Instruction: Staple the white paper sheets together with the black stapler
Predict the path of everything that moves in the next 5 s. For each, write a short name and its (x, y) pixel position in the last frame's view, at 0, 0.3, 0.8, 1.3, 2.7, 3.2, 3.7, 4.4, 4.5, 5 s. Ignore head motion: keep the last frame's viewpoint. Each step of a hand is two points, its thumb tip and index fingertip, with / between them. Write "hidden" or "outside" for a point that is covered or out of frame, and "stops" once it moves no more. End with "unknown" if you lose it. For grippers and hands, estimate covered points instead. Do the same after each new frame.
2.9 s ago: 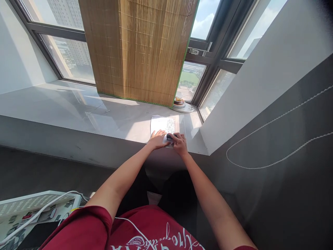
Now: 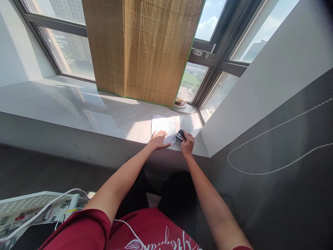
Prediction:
black stapler: (181, 136) (174, 126) (164, 130) (164, 131) (156, 133) (166, 130) stops
small strip of staples: hidden hidden hidden hidden hidden (148, 129) (147, 129) (168, 120) (179, 122) (183, 122)
left hand: (171, 144)/(168, 133) (170, 144)/(167, 133) (158, 129)/(158, 128) (143, 124)/(150, 124) stops
right hand: (183, 137)/(182, 130) (179, 129)/(178, 121) (168, 131)/(164, 125) (174, 132)/(171, 137) (161, 138)/(155, 137) (168, 130)/(169, 129) (148, 129)/(148, 128) (168, 121)/(168, 115) (178, 122)/(180, 118) (182, 122)/(184, 120)

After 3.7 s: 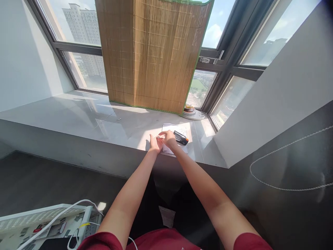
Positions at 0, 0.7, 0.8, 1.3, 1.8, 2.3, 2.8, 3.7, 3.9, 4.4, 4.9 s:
small strip of staples: (159, 137) (179, 127) (191, 129) (194, 129) (194, 131) hidden hidden hidden hidden hidden hidden
left hand: (151, 132)/(163, 131) (151, 133)/(161, 132) (151, 133)/(161, 132) (153, 132)/(162, 132) (157, 132)/(162, 134) (157, 124)/(157, 121) (159, 127)/(162, 125) (159, 133)/(161, 132) (161, 133)/(164, 133) (165, 134)/(169, 133) (163, 134)/(169, 131)
right hand: (160, 138)/(159, 136) (179, 128)/(180, 122) (190, 129)/(192, 124) (194, 129)/(195, 126) (193, 131)/(195, 127) (193, 138)/(192, 137) (193, 138)/(192, 137) (190, 136)/(187, 134) (180, 140)/(181, 137) (181, 141)/(182, 141) (180, 141)/(181, 140)

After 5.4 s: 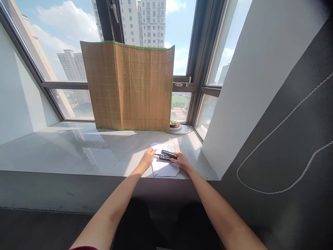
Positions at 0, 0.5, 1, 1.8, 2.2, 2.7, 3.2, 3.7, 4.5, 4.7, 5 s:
left hand: (153, 154)/(158, 151) (155, 155)/(158, 153) (155, 155)/(157, 155) (154, 155)/(157, 155) (154, 154)/(156, 154) (156, 154)/(157, 154) (154, 156)/(156, 153) (156, 157)/(158, 156) stops

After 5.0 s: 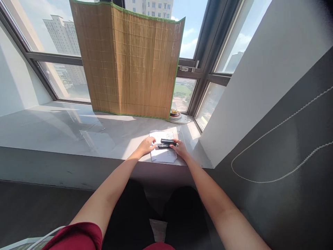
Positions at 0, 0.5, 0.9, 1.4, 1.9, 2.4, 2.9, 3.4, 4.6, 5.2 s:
black stapler: (167, 144) (166, 143) (165, 144) (165, 145) (166, 144) (171, 144) (184, 152) (184, 153) (181, 154) (173, 152)
left hand: (155, 145)/(155, 144) (156, 144)/(150, 149) (156, 145)/(152, 150) (157, 146)/(153, 150) (157, 146)/(153, 150) (156, 145)/(150, 148) (156, 145)/(151, 149) (173, 155)/(173, 152) (176, 160)/(177, 151) (174, 159)/(169, 143)
right hand: (171, 145)/(170, 141) (170, 145)/(170, 141) (170, 146)/(169, 141) (169, 146)/(168, 141) (168, 147)/(168, 141) (173, 147)/(173, 143) (187, 153)/(184, 148) (185, 155)/(184, 151) (179, 153)/(176, 149) (172, 144)/(172, 153)

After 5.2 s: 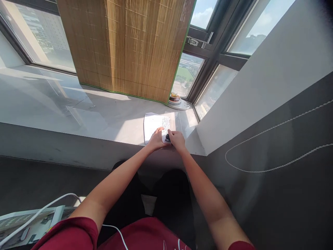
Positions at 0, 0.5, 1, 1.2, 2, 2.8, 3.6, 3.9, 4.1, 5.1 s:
black stapler: (168, 138) (165, 137) (164, 138) (164, 138) (163, 138) (174, 138) (161, 126) (175, 131) (155, 128) (155, 128)
white paper sheets: (158, 128) (157, 127) (158, 127) (158, 127) (158, 127) (158, 127) (160, 132) (174, 136) (175, 138) (156, 133)
left hand: (169, 144)/(165, 128) (168, 144)/(166, 130) (168, 144)/(166, 131) (167, 144)/(166, 132) (167, 142)/(166, 131) (168, 145)/(165, 130) (130, 126)/(130, 122) (117, 123)/(111, 119) (106, 122)/(103, 117) (104, 123)/(101, 119)
right hand: (168, 130)/(167, 139) (167, 132)/(165, 137) (167, 133)/(165, 137) (167, 133)/(165, 137) (166, 133)/(166, 136) (175, 140)/(174, 137) (163, 131)/(164, 128) (175, 134)/(177, 132) (187, 127)/(186, 126) (155, 118)/(156, 114)

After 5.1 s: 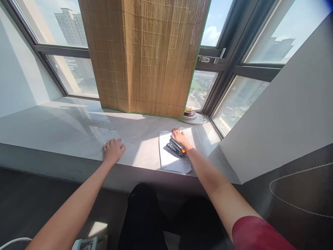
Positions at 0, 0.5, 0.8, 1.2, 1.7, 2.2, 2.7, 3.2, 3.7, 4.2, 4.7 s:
white paper sheets: (174, 152) (143, 151) (148, 152) (172, 153) stops
left hand: (123, 144)/(120, 140) (118, 146)/(121, 140) (118, 146)/(121, 140) (122, 147)/(124, 142) (162, 151)/(165, 142) (160, 150)/(162, 145) (162, 151)/(163, 145) (163, 152)/(162, 145) (164, 154)/(162, 145) (165, 154)/(161, 144) (163, 149)/(159, 142)
right hand: (172, 135)/(172, 131) (141, 133)/(142, 128) (147, 134)/(149, 128) (170, 137)/(171, 131) (173, 135)/(173, 134) (187, 141)/(185, 138) (176, 152)/(175, 147) (187, 146)/(184, 143) (188, 145)/(184, 148) (186, 145)/(191, 151) (175, 148)/(176, 144)

